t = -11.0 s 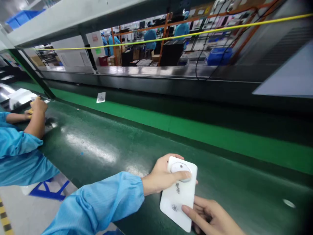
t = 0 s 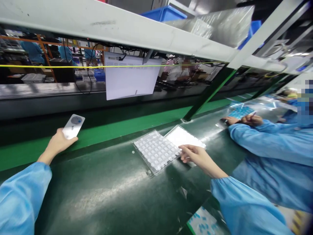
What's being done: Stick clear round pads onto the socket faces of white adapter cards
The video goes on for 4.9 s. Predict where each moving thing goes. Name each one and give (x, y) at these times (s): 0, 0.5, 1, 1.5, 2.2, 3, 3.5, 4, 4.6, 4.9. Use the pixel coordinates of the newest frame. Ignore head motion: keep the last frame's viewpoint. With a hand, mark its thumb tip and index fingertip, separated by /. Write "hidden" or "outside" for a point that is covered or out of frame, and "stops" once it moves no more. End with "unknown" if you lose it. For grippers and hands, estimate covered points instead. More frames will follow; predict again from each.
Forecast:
clear plastic grid tray: (156, 151) (150, 153) (148, 153) (147, 153) (152, 143) (153, 139) (154, 136) (156, 134) (155, 134) (158, 132)
translucent white liner sheet: (156, 151) (150, 153) (148, 153) (147, 153) (153, 146) (155, 150) (156, 150) (156, 150) (152, 151) (149, 151)
right hand: (177, 147)/(178, 149) (167, 149)/(171, 152) (164, 148)/(169, 151) (164, 149)/(168, 150) (171, 143)/(173, 144) (170, 141)/(172, 143) (170, 140)/(173, 141) (170, 140)/(172, 142) (166, 144)/(171, 145) (166, 146)/(170, 147)

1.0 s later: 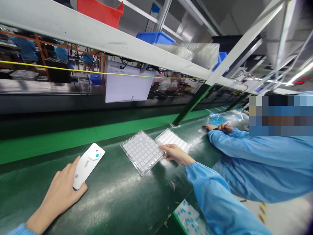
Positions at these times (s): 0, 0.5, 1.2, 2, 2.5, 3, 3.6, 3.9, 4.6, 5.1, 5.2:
clear plastic grid tray: (143, 152) (142, 152) (147, 143) (147, 139) (149, 136) (151, 135) (150, 135) (152, 133) (155, 131) (155, 129) (154, 128)
translucent white liner sheet: (143, 152) (142, 152) (148, 146) (149, 149) (150, 148) (150, 148) (147, 150) (144, 150) (142, 152) stops
right hand: (157, 148)/(161, 151) (157, 148)/(160, 150) (163, 143)/(165, 144) (163, 141)/(164, 143) (163, 140)/(165, 141) (162, 140)/(164, 142) (159, 143)/(163, 145) (159, 144)/(162, 146) (153, 149)/(158, 150) stops

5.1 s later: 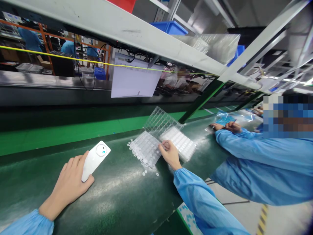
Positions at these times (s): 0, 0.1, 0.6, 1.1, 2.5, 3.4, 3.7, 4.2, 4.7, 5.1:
white adapter card: (95, 161) (95, 161) (95, 161) (95, 161) (95, 160) hidden hidden hidden (96, 159) (107, 175)
clear plastic grid tray: (162, 125) (160, 125) (164, 120) (174, 114) (209, 114) outside outside outside stops
translucent white liner sheet: (147, 148) (148, 148) (149, 144) (153, 135) (174, 127) outside (211, 210) (201, 214) (191, 219) (191, 219)
small blue protective film: (104, 151) (104, 151) (104, 151) (104, 151) (103, 152) hidden hidden hidden (105, 154) (116, 165)
right hand: (159, 144)/(162, 145) (159, 144)/(161, 146) (162, 140)/(164, 142) (169, 135)/(170, 135) (190, 137)/(190, 137) (224, 234)/(218, 230) (207, 216)/(205, 223) unknown

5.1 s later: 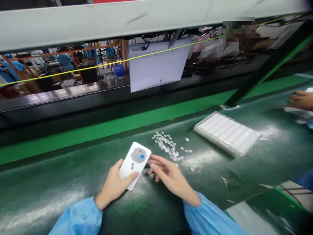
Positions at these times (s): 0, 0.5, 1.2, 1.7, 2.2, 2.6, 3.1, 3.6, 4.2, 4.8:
white adapter card: (134, 165) (120, 178) (122, 180) (123, 180) (123, 180) (122, 179) (123, 178) (126, 180) (133, 188) (133, 186)
small blue protective film: (142, 157) (134, 160) (123, 166) hidden hidden hidden hidden hidden hidden hidden
clear round pad: (192, 169) (192, 169) (192, 169) (192, 169) (192, 169) (192, 169) (183, 211) (165, 199) (140, 182) (138, 181)
left hand: (136, 173)/(130, 168) (123, 163)/(123, 166) (122, 167)/(124, 170) (120, 166)/(126, 165) (122, 163)/(126, 162) (122, 163)/(126, 162) (122, 164)/(125, 161) (127, 167)/(117, 151) (139, 185)/(141, 181) (139, 183)/(137, 181)
right hand: (154, 166)/(150, 163) (124, 163)/(122, 161) (127, 166)/(121, 166) (135, 159)/(136, 163) (304, 224)/outside (204, 177)/(198, 173) (189, 230)/(182, 210) (163, 197)/(167, 205) (135, 180)/(141, 188) (134, 182)/(137, 186)

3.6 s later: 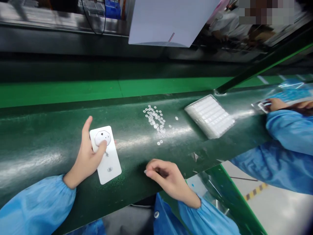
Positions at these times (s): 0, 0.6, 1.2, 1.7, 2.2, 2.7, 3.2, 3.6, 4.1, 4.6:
white adapter card: (106, 155) (114, 163) (113, 162) (113, 162) (113, 161) (110, 166) (110, 166) (109, 166) (110, 167) (112, 167)
clear round pad: (145, 172) (122, 158) (120, 156) (119, 156) (118, 150) (119, 149) (120, 150) (118, 151) (119, 152) (116, 150)
left hand: (109, 141)/(97, 122) (122, 161)/(124, 157) (121, 159)/(119, 156) (122, 161)/(121, 157) (119, 156)/(118, 144) (117, 153)/(121, 152) (117, 154)/(122, 151) (118, 154)/(122, 148) (117, 154)/(123, 152) (115, 156)/(119, 139)
right hand: (145, 172)/(147, 177) (119, 157)/(123, 163) (117, 159)/(118, 161) (117, 158)/(120, 163) (115, 154)/(119, 156) (115, 151)/(122, 157) (117, 151)/(124, 159) (116, 152)/(119, 156) (116, 156)/(118, 157) (113, 153)/(117, 155)

